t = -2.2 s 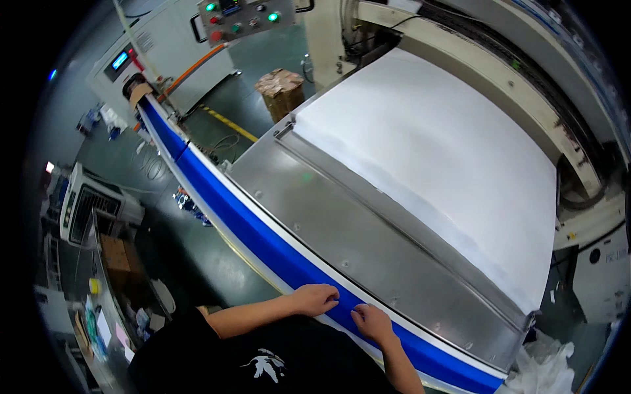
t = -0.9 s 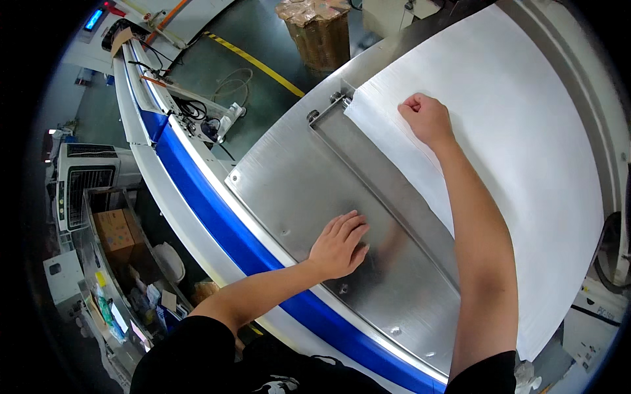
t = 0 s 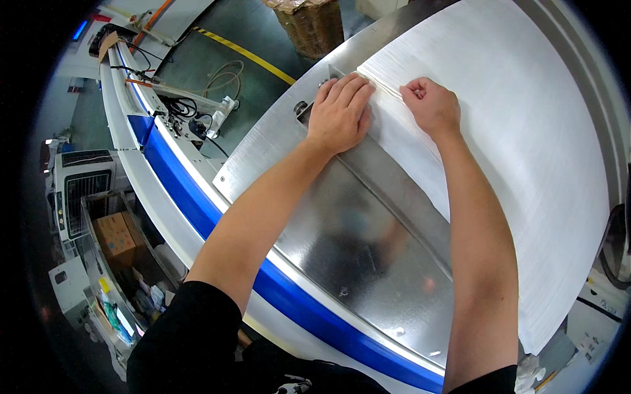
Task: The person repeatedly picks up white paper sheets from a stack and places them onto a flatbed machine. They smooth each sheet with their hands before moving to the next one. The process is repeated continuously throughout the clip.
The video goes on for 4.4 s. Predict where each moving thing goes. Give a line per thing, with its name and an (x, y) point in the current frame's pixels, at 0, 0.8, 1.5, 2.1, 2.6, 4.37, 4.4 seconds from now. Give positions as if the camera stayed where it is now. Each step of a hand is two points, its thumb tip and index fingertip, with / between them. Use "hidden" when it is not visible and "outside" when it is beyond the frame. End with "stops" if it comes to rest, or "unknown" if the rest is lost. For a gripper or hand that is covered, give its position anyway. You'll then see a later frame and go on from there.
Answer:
folded white paper bundle: (434, 172) (427, 180) (447, 225) (455, 266) (480, 264) (126, 238) (126, 238)
left hand: (365, 110)/(374, 86) (353, 124)/(362, 109) (334, 89)/(340, 83) (285, 58)/(292, 55) (274, 42)/(289, 39) (354, 346)/(362, 339) (364, 353)/(371, 347)
right hand: (404, 90)/(411, 92) (405, 93)/(409, 95) (530, 317)/(519, 322) (523, 350)/(526, 347) (533, 374)/(538, 367) (450, 382)/(451, 382) (449, 381)/(449, 382)

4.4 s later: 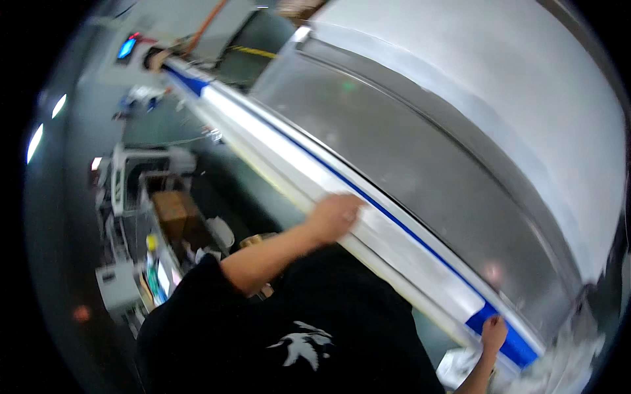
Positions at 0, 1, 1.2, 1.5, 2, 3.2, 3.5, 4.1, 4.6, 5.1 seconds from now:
left hand: (353, 211)/(361, 203) (311, 258)/(315, 250) (293, 269)/(296, 266) (290, 277)/(292, 276) (300, 267)/(304, 263) stops
right hand: (490, 318)/(491, 320) (357, 279)/(360, 274) (344, 272)/(347, 266) (341, 262)/(347, 259) (349, 246)/(357, 246) (379, 249)/(383, 250) (377, 249)/(382, 250) (377, 252)/(381, 252) (376, 252)/(380, 252) (379, 257)/(382, 256)

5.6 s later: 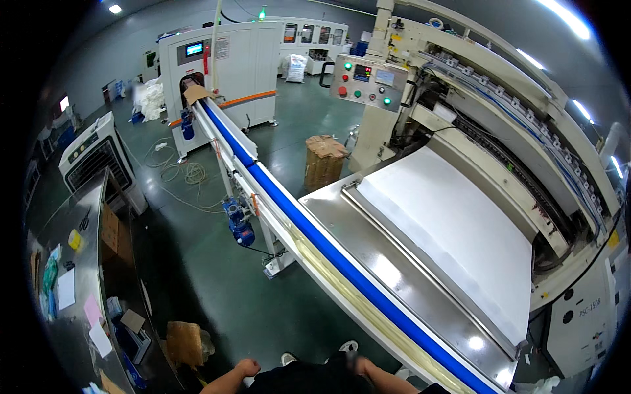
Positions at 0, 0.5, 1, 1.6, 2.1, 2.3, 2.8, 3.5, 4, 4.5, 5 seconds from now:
left hand: (255, 369)/(253, 370) (250, 367)/(245, 369) (256, 366)/(253, 367) (253, 370)/(248, 375) (254, 372)/(250, 371) (258, 361)/(255, 360) (279, 318)/(278, 315) (346, 249)/(347, 240) (358, 230)/(358, 221) (359, 232)/(357, 225) (359, 207)/(360, 196)
right hand: (342, 368)/(345, 367) (339, 368)/(343, 368) (345, 374)/(347, 373) (347, 368)/(349, 366) (364, 367)/(365, 370) (364, 354)/(364, 357) (392, 322)/(389, 324) (403, 303)/(402, 305) (399, 236)/(399, 238) (371, 189)/(371, 192) (369, 189)/(371, 192)

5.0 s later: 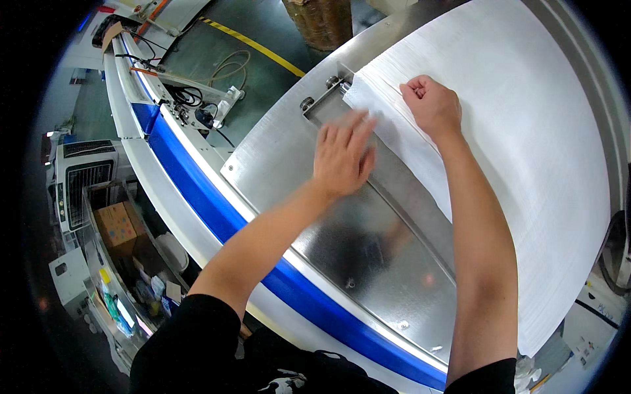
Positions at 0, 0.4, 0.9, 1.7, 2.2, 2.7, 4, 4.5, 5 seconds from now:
folded white paper bundle: (434, 172) (435, 171) (434, 173) (429, 176) (428, 185) (426, 180) (444, 212) (454, 239) (472, 277)
left hand: (372, 148)/(376, 122) (372, 109)/(387, 84) (370, 108)/(382, 89) (362, 122)/(369, 103) (356, 125)/(365, 103) (361, 119)/(373, 100) (347, 129)/(356, 113) (340, 104)/(356, 99) (304, 60)/(305, 57)
right hand: (405, 88)/(413, 91) (408, 87)/(414, 88) (408, 86)/(415, 89) (409, 87)/(415, 90) (406, 87)/(411, 91) (405, 89)/(410, 93) (416, 147)/(420, 150) (519, 309)/(510, 315) (523, 348)/(525, 346)

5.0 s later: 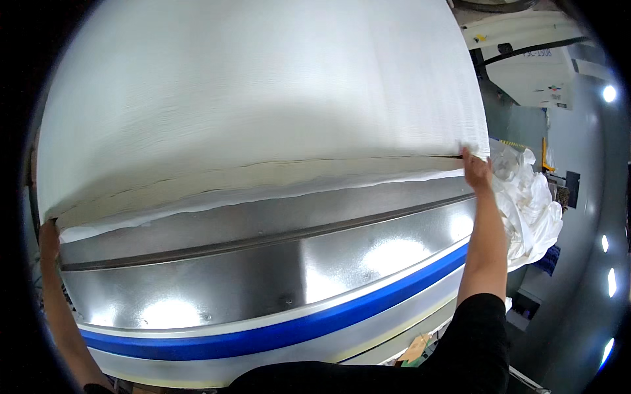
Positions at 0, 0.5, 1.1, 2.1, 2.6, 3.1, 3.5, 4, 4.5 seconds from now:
folded white paper bundle: (276, 179) (244, 188) (247, 290) (246, 316) (265, 318) (238, 318) stops
left hand: (53, 220)/(54, 214) (53, 226)/(57, 213) (68, 321)/(72, 311) (111, 341)/(108, 338) (100, 327)/(94, 319) (114, 324)/(110, 317) (148, 310)/(148, 302) (98, 264)/(88, 252) (99, 248)/(88, 235)
right hand: (466, 161)/(468, 157) (490, 177)/(487, 166) (503, 230)/(498, 219) (477, 263)/(478, 263) (446, 285)/(443, 270) (398, 295)/(402, 282) (384, 290)/(388, 285) (190, 249)/(195, 239) (55, 187)/(59, 178)

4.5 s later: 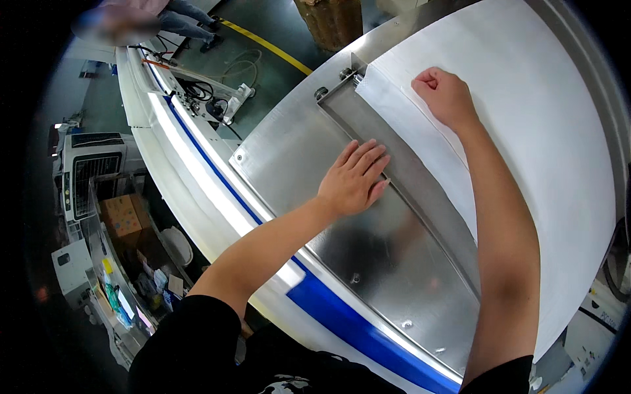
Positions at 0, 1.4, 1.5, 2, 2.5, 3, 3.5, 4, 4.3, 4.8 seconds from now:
folded white paper bundle: (449, 172) (444, 191) (450, 196) (487, 264) (484, 276) (504, 276) (365, 343) (334, 322) (352, 334) (341, 315)
left hand: (385, 182)/(387, 158) (361, 111)/(372, 97) (347, 107)/(364, 87) (332, 66)/(341, 64) (312, 49)/(312, 48) (304, 2)/outside (188, 194)/(195, 190) (209, 182)/(208, 176) (189, 153)/(192, 136) (228, 162)/(231, 152)
right hand: (418, 82)/(422, 83) (445, 136)/(443, 141) (486, 206)/(482, 214) (536, 325)/(525, 332) (524, 355)/(530, 350) (533, 381)/(538, 375) outside outside outside (445, 388)/(451, 382)

